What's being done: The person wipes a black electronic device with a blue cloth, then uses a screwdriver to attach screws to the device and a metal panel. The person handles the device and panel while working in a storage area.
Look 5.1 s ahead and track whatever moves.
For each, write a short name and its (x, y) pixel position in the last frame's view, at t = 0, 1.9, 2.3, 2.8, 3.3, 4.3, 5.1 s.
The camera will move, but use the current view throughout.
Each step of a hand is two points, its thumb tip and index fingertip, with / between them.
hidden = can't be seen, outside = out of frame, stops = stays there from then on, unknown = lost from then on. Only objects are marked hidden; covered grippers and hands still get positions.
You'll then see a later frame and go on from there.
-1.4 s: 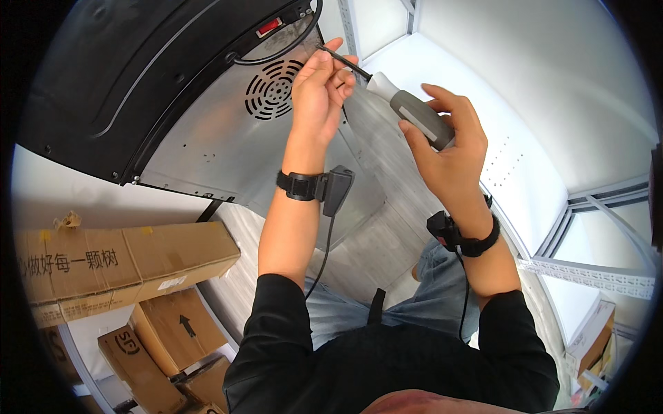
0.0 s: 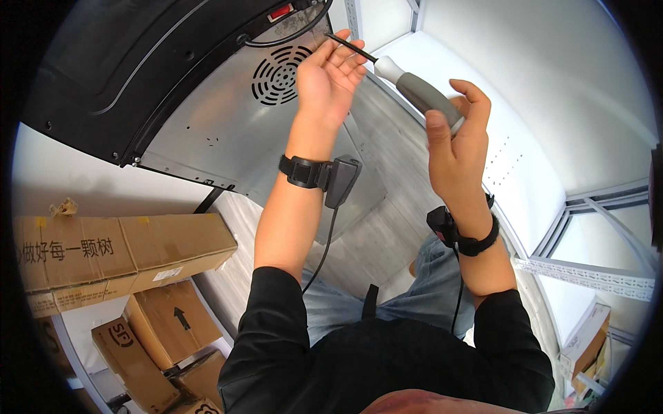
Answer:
gray-handled screwdriver: (402, 80) (227, 215) (230, 215) (216, 222) (215, 214) (215, 219) (346, 178)
left hand: (327, 42)/(348, 35) (176, 168)/(185, 153) (178, 167)/(188, 152) (176, 170)/(186, 157) (177, 166)/(189, 158) (177, 160)/(184, 150) (250, 160)/(275, 150)
right hand: (423, 108)/(454, 80) (250, 257)/(221, 245) (251, 259)/(226, 243) (231, 277)/(212, 243) (236, 268)/(208, 250) (225, 283)/(222, 245) (383, 201)/(373, 171)

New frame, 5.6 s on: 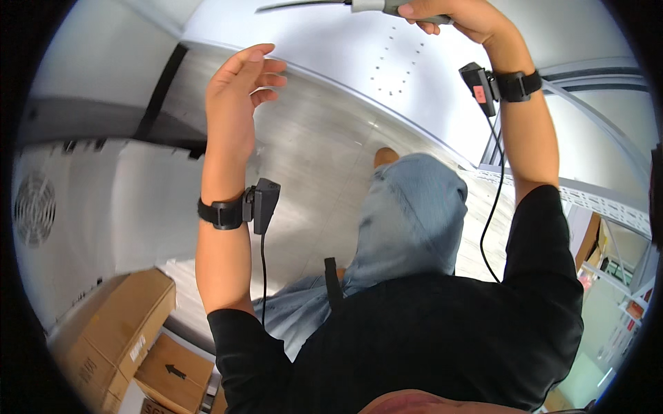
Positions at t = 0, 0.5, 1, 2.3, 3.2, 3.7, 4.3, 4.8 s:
gray-handled screwdriver: (375, 5) (446, 57) (437, 65) (247, 66) (129, 138) (130, 141) (120, 135) (119, 136)
small screw: hidden (418, 41) hidden (185, 110) (70, 123) (69, 119) (50, 149) (52, 148)
left hand: (256, 55)/(274, 51) (413, 49)/(407, 41) (410, 41)/(407, 41) (177, 115)/(185, 107) (70, 131)/(79, 115) (72, 125)/(79, 109) (76, 125)/(85, 100) (76, 121)/(89, 103)
right hand: (398, 13)/(388, 7) (449, 65)/(447, 64) (441, 73)/(439, 71) (272, 60)/(257, 53) (172, 155)/(140, 136) (158, 170)/(125, 154) (147, 171)/(114, 141) (148, 178)/(123, 137)

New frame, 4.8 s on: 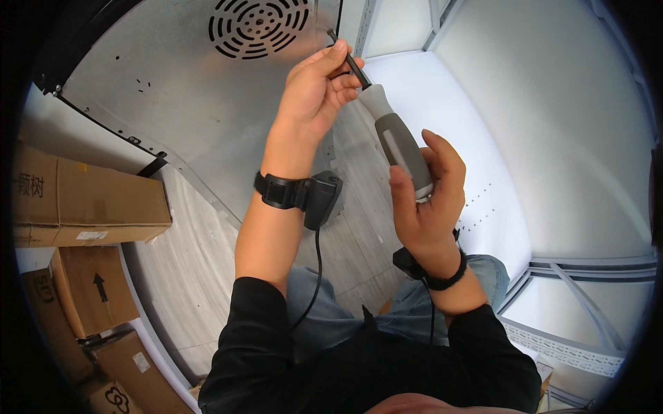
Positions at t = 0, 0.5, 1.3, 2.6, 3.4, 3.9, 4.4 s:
gray-handled screwdriver: (383, 114) (380, 112) (390, 107) (439, 123) (506, 222) (504, 229) (480, 196)
small screw: hidden hidden hidden hidden (491, 202) (478, 182) (459, 156)
left hand: (337, 44)/(352, 50) (342, 44)/(355, 51) (349, 45)/(361, 53) (362, 50)/(389, 58) (488, 204)/(488, 197) (483, 201)/(482, 199) (455, 155)/(459, 158)
right hand: (392, 168)/(421, 134) (381, 176)/(422, 137) (401, 149)/(431, 128) (471, 152)/(459, 137) (509, 229)/(503, 228) (507, 236)/(502, 235) (489, 206)/(484, 199)

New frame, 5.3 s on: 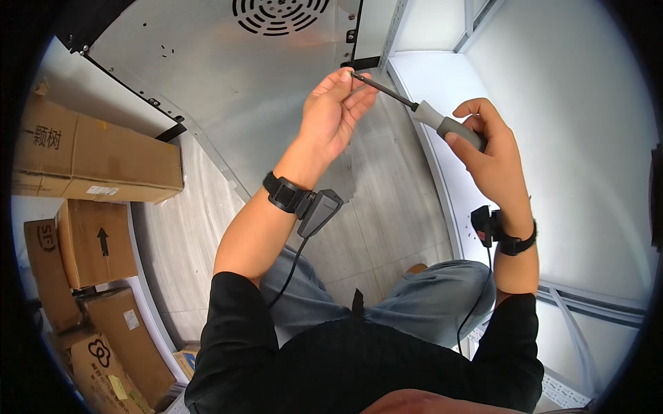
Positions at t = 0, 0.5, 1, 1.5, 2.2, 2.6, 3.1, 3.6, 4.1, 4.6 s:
gray-handled screwdriver: (430, 117) (387, 134) (371, 132) (371, 128) (374, 129) (371, 129) (373, 126) (368, 128) (372, 127) (385, 141)
small screw: (352, 73) (355, 63) (347, 60) (347, 56) (346, 57) (346, 58) (346, 59) (347, 59) (347, 57) hidden
left hand: (344, 71)/(356, 73) (347, 63)/(357, 66) (339, 58)/(349, 63) (344, 63)/(358, 64) (353, 63)/(367, 66) (355, 64)/(361, 68) (354, 64)/(361, 67) (354, 63)/(365, 61) (349, 60)/(365, 61) (356, 61)/(374, 63)
right hand: (454, 141)/(460, 122) (387, 171)/(399, 148) (370, 166)/(384, 146) (369, 161)/(382, 146) (376, 158)/(387, 147) (368, 161)/(382, 147) (386, 150)/(368, 158) (367, 161)/(370, 162) (382, 150)/(381, 149) (400, 162)/(395, 159)

